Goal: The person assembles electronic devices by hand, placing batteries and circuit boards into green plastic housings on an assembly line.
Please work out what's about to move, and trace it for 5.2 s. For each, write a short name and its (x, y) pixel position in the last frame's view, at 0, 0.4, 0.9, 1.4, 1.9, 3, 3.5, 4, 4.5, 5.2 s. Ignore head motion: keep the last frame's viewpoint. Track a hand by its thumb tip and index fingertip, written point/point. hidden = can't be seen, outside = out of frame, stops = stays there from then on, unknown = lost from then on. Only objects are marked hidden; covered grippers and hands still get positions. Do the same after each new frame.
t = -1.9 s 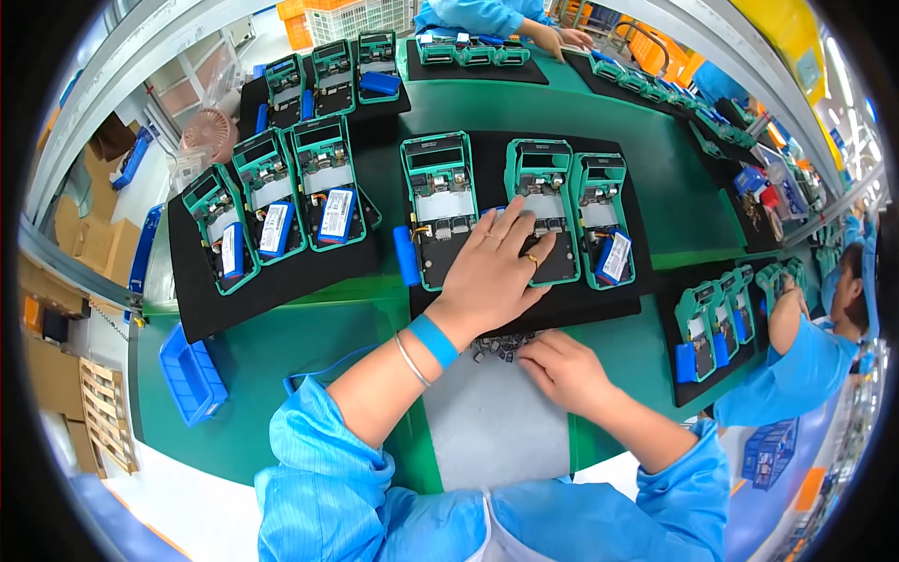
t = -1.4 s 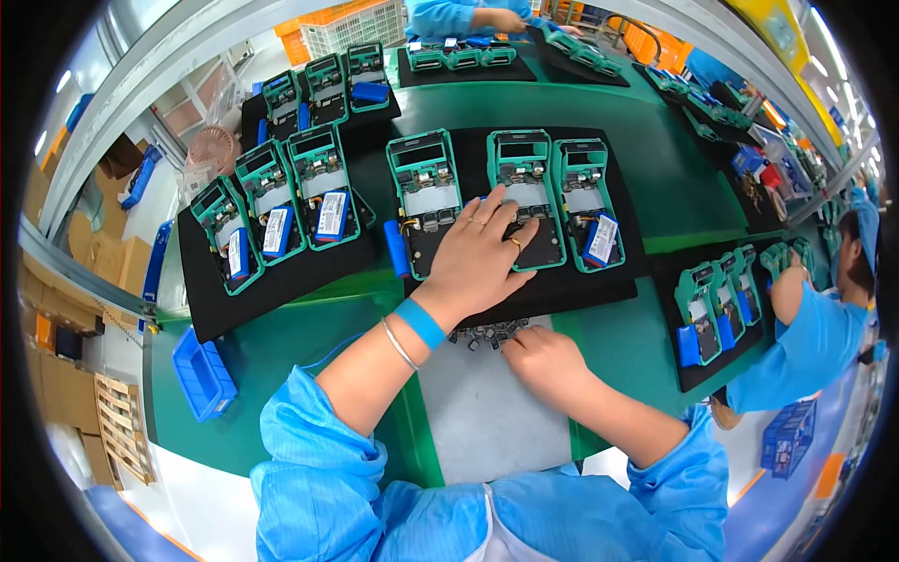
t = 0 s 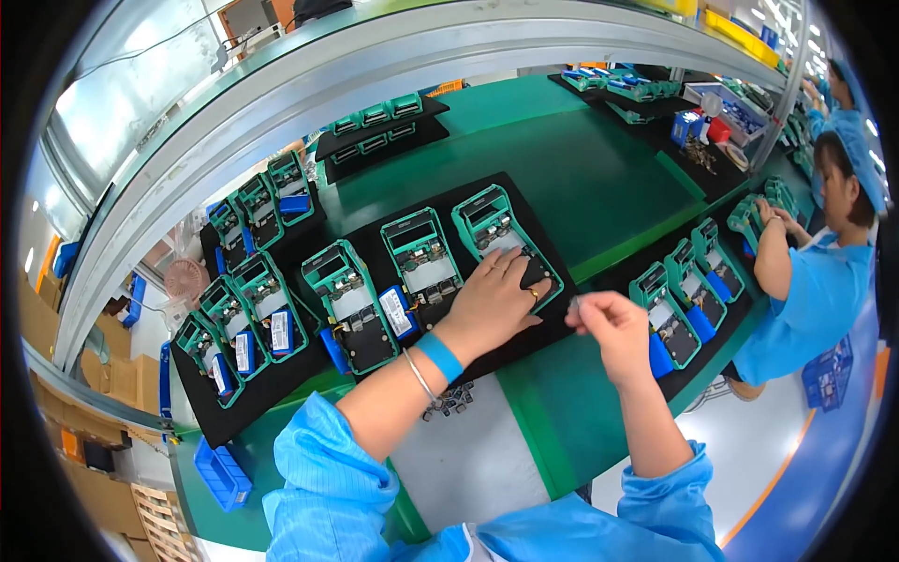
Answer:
black foam tray: (433, 288) (433, 288) (433, 288) (433, 288) (433, 288) (524, 312) (654, 346) (687, 314) stops
green plastic housing: (351, 306) (351, 306) (351, 306) (351, 306) (351, 306) (448, 321) (613, 354) (657, 335) stops
green plastic housing: (426, 267) (426, 267) (426, 267) (426, 267) (426, 267) (528, 302) (662, 334) (699, 308) (692, 310) (692, 310)
green plastic housing: (503, 242) (505, 237) (512, 239) (514, 239) (511, 237) (590, 267) (699, 309) (726, 284) (716, 287) (716, 287)
blue battery pack: hidden hidden hidden hidden hidden (575, 320) (691, 345) (728, 315) (719, 317) (719, 317)
left hand: (531, 317)/(543, 278) (539, 312)/(530, 275) (538, 312)/(530, 277) (539, 312)/(529, 275) (537, 310)/(528, 275) (395, 343)/(415, 344) (598, 395)/(595, 379) (627, 391)/(614, 361) (431, 357)/(443, 345) (444, 342)/(440, 300)
right hand: (580, 308)/(572, 305) (539, 253)/(533, 247) (532, 246)/(526, 237) (532, 247)/(530, 241) (528, 230)/(527, 227) (638, 271)/(634, 273) (737, 323)/(737, 316) (667, 371)/(678, 347) (492, 414)/(484, 405) (482, 411)/(488, 405)

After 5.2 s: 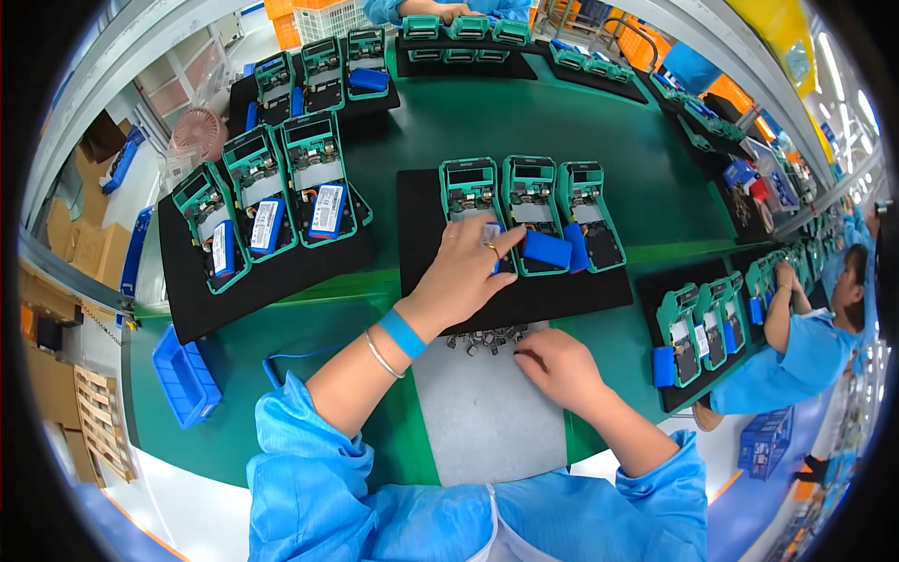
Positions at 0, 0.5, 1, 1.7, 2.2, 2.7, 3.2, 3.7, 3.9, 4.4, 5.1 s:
green plastic housing: (473, 211) (478, 221) (485, 220) (487, 219) (484, 220) (483, 218) (480, 220) (477, 220) (478, 220) (450, 221) (447, 221)
blue battery pack: (490, 240) (435, 239) (417, 248) stops
left hand: (503, 276)/(516, 231) (497, 292)/(492, 251) (503, 291)/(501, 258) (506, 290)/(502, 257) (507, 290)/(503, 256) (507, 290)/(504, 257) (504, 291)/(501, 259) (500, 289)/(498, 258) (498, 290)/(498, 259) (457, 292)/(463, 258) (549, 266)/(553, 240)
right hand: (519, 359)/(525, 354) (535, 347)/(531, 342) (504, 224)/(506, 222) (509, 226)/(506, 219) (508, 224)/(505, 220) (510, 220)/(505, 215) (509, 217)/(502, 211) (498, 217)/(497, 209) (499, 211)/(493, 201) (543, 333)/(542, 327) (521, 361)/(523, 356)

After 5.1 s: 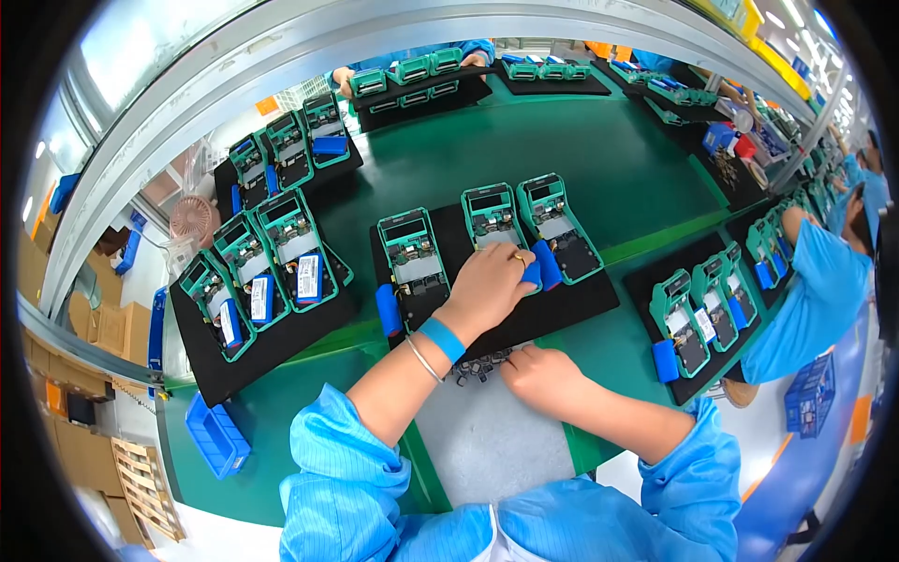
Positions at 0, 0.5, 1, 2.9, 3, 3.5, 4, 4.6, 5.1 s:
blue battery pack: (530, 274) (534, 271) hidden hidden hidden hidden (463, 283) stops
left hand: (528, 286)/(527, 260) (528, 285)/(533, 251) (519, 309)/(519, 272) (501, 303)/(510, 269) (499, 304)/(508, 270) (499, 302)/(505, 269) (577, 283)/(573, 242) (565, 295)/(570, 266) (568, 296)/(572, 267)
right hand: (519, 381)/(519, 376) (527, 370)/(528, 366) (526, 245)/(527, 242) (502, 382)/(487, 375) (500, 379)/(485, 373) (532, 384)/(533, 376) (530, 395)/(533, 392) (579, 239)/(580, 238) (570, 242)/(572, 239)

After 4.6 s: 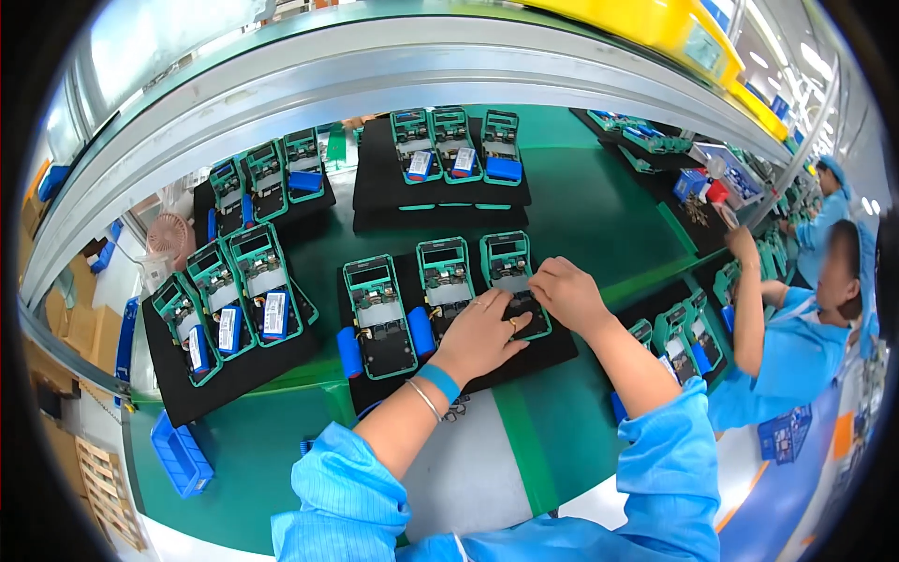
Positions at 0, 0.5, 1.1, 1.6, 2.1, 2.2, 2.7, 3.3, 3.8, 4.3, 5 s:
black foam tray: (457, 316) (457, 316) (457, 316) (446, 314) (442, 306) (423, 298) (450, 312) (549, 284) (592, 244) (597, 241) (637, 243)
green plastic housing: (379, 316) (379, 316) (379, 316) (379, 316) (379, 316) (379, 316) (386, 312) (500, 280) (566, 244) (572, 243) (612, 233)
green plastic housing: (447, 288) (447, 288) (447, 288) (447, 288) (447, 288) (447, 288) (454, 290) (556, 259) (600, 222) (602, 222) (645, 228)
green plastic housing: (513, 284) (517, 284) (516, 283) (514, 283) (531, 291) (531, 291) (521, 279) (607, 251) (630, 213) (630, 210) (671, 228)
blue battery pack: (350, 351) (350, 351) (350, 351) (350, 351) (354, 350) (355, 350) (359, 349) (480, 317) (564, 276) (565, 274) (602, 255)
blue battery pack: (420, 332) (420, 332) (420, 332) (420, 332) (420, 332) (420, 332) (426, 325) (539, 290) (598, 247) (602, 246) (639, 246)
left hand: (523, 344)/(528, 316) (526, 345)/(530, 317) (526, 345)/(531, 317) (511, 341)/(514, 306) (392, 339)/(386, 300) (353, 333)/(341, 301) (340, 320)/(339, 312) (469, 285)/(458, 285) (560, 256)/(540, 252) (552, 250)/(527, 247) (596, 236)/(574, 233)
right hand: (539, 289)/(539, 289) (531, 292)/(533, 289) (530, 274)/(529, 269) (551, 354)/(567, 334) (563, 377)/(570, 362) (558, 371)/(565, 357) (554, 354)/(561, 340) (541, 365)/(557, 341) (534, 377)/(556, 349) (596, 294)/(598, 285) (607, 300)/(628, 280)

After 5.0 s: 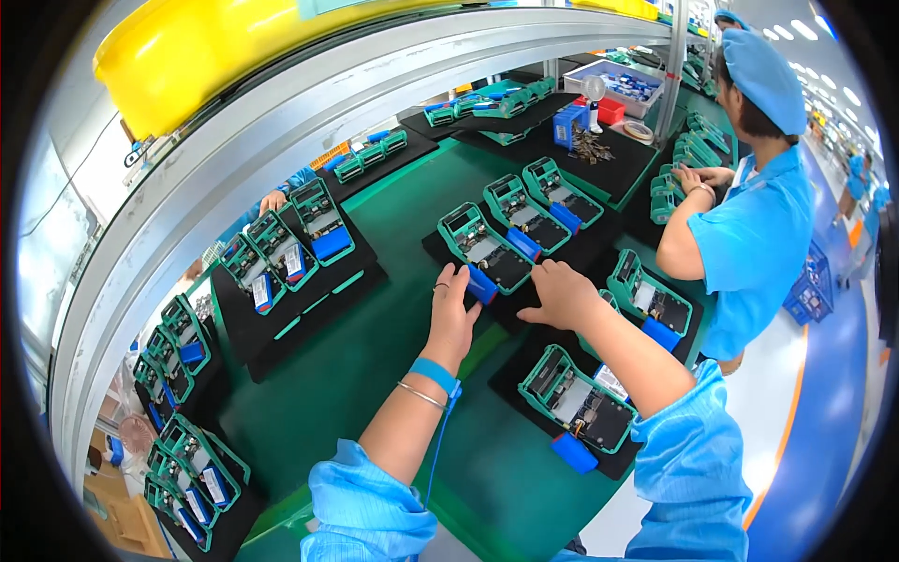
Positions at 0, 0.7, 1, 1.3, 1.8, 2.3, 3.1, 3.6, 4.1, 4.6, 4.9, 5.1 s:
black foam tray: (288, 267) (288, 267) (292, 293) (287, 322) (309, 419) stops
green plastic housing: (251, 274) (251, 274) (265, 295) (246, 326) (257, 429) (263, 443) (263, 443) (270, 430) stops
green plastic housing: (282, 251) (282, 251) (296, 273) (279, 300) (292, 399) stops
green plastic housing: (322, 221) (322, 221) (334, 245) (326, 266) (346, 351) (353, 355) stops
blue battery pack: (261, 291) (261, 291) (268, 297) (272, 342) (295, 435) (292, 476) (263, 483) (249, 473) (243, 484) (237, 496) stops
blue battery pack: (294, 263) (294, 263) (299, 268) (304, 312) (324, 413) (334, 437) stops
blue battery pack: (330, 243) (330, 243) (335, 249) (343, 292) (368, 395) (369, 416) stops
left hand: (462, 266)/(451, 264) (250, 348)/(241, 355) (247, 356)/(251, 359) (256, 408)/(262, 404) (276, 507)/(284, 486) (296, 536)/(263, 506) (282, 475)/(255, 460) (330, 477)/(306, 450) (324, 487)/(307, 460) (331, 482)/(312, 456) stops
right hand: (521, 318)/(537, 282) (371, 253)/(399, 233) (357, 270)/(395, 246) (370, 303)/(410, 280) (416, 377)/(452, 339) (411, 510)/(406, 504) (430, 521)/(429, 519) (445, 516)/(439, 515) (315, 462)/(307, 461) (302, 413)/(295, 415) (299, 409)/(290, 409) (288, 405)/(280, 405)

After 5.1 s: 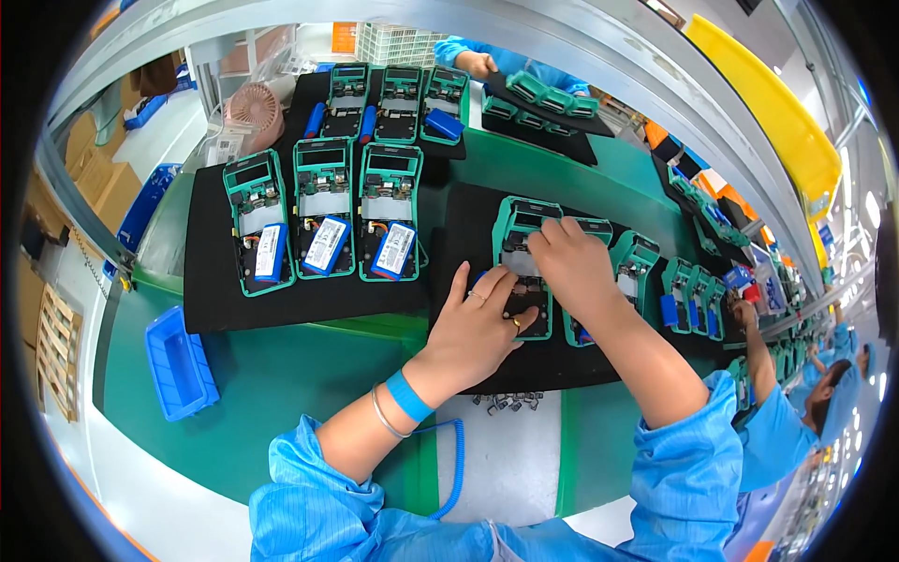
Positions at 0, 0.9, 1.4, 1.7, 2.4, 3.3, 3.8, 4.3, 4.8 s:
green plastic housing: (525, 266) (503, 258) stops
green plastic housing: (590, 267) (580, 265) (584, 276) (579, 276) (573, 275) (577, 277) (578, 276) (582, 270) (582, 270)
blue battery pack: (580, 332) (593, 313) (559, 315) hidden hidden hidden hidden (553, 308) (553, 308)
left hand: (510, 346)/(531, 316) (581, 335)/(609, 292) (553, 335)/(563, 301) (566, 347)/(583, 296) (555, 344)/(571, 303) (561, 344)/(574, 303) (557, 341)/(572, 300) (618, 342)/(636, 316) (604, 296)/(623, 268)
right hand: (544, 260)/(545, 255) (522, 406)/(531, 402) (545, 419)/(548, 422) (544, 418)/(544, 410) (591, 309)/(593, 302) (593, 272)/(594, 267) (534, 411)/(543, 408) (538, 407)/(539, 399) (518, 412)/(520, 407)

